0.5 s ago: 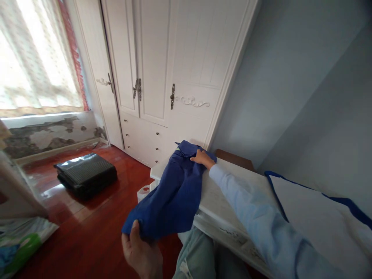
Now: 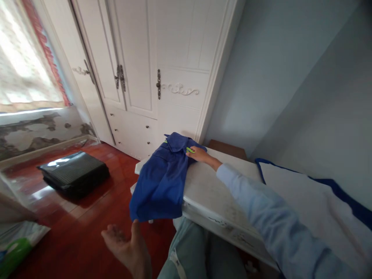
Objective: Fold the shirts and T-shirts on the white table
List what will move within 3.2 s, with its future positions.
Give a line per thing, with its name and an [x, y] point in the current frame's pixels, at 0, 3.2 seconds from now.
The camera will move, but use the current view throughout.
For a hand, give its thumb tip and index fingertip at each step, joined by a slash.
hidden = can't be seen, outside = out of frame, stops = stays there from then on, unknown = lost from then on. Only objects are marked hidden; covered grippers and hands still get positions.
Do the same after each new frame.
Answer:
blue polo shirt with green trim: [164, 178] [155, 190]
white shirt: [317, 211] [178, 156]
right hand: [188, 154]/[188, 151] [181, 157]/[180, 155]

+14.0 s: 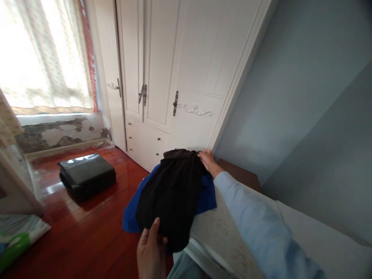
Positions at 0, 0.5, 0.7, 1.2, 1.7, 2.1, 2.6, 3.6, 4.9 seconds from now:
black shirt: [171, 198] [165, 193] [166, 193] [182, 184] stops
white T-shirt: [328, 242] [328, 242] [328, 242] [328, 242] outside outside outside outside outside
left hand: [161, 217]/[157, 225] [130, 217]/[120, 218] unknown
right hand: [198, 150]/[202, 146] [203, 156]/[205, 151] [203, 168]/[203, 164] [316, 242]/[315, 240] outside outside outside outside outside

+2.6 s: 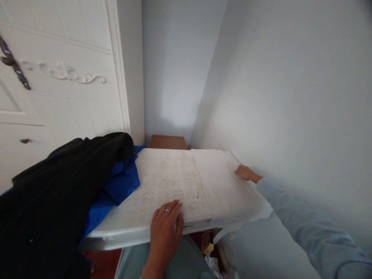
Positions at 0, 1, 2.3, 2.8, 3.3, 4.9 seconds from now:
white T-shirt: [228, 188] [198, 192] [169, 252] [172, 255] [177, 253] [74, 218]
left hand: [178, 213]/[183, 205] [184, 207]/[181, 199] unknown
right hand: [235, 169]/[238, 172] [216, 206]/[211, 192] [200, 210]/[196, 204] [189, 210]/[187, 179] [203, 205]/[203, 206] unknown

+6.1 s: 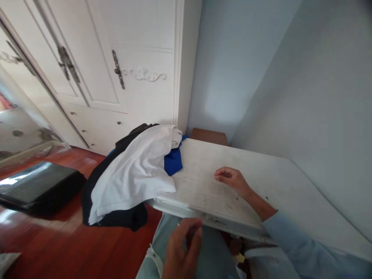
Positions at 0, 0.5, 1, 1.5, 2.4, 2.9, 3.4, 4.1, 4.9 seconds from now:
left hand: [201, 229]/[202, 223] [224, 175]/[223, 173] [232, 167]/[228, 173] [231, 170]/[227, 175] [234, 174]/[230, 180] [231, 180]/[227, 182] [227, 174]/[225, 177] [228, 177]/[226, 178] [213, 167]/[212, 169]
right hand: [214, 177]/[215, 176] [231, 169]/[231, 170] [230, 170]/[230, 172] [230, 172]/[230, 173] [230, 176]/[229, 172] [230, 179]/[227, 174] [232, 175]/[231, 176] stops

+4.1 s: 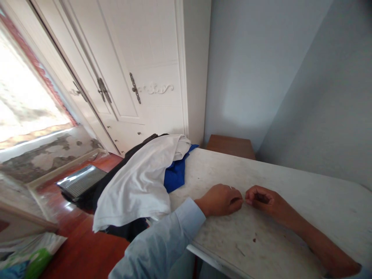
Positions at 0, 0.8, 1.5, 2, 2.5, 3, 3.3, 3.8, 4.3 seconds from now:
white T-shirt: [139, 182] [139, 182] [151, 185] [279, 224] [245, 222] [242, 225] [240, 227] [239, 225] [228, 209]
left hand: [241, 203]/[239, 204] [221, 186]/[221, 189] [166, 145]/[164, 148] [234, 97]/[224, 109] [223, 163]/[216, 161] [230, 191]/[226, 163] [225, 177]/[226, 180] [229, 168]/[226, 174] [196, 153]/[195, 153]

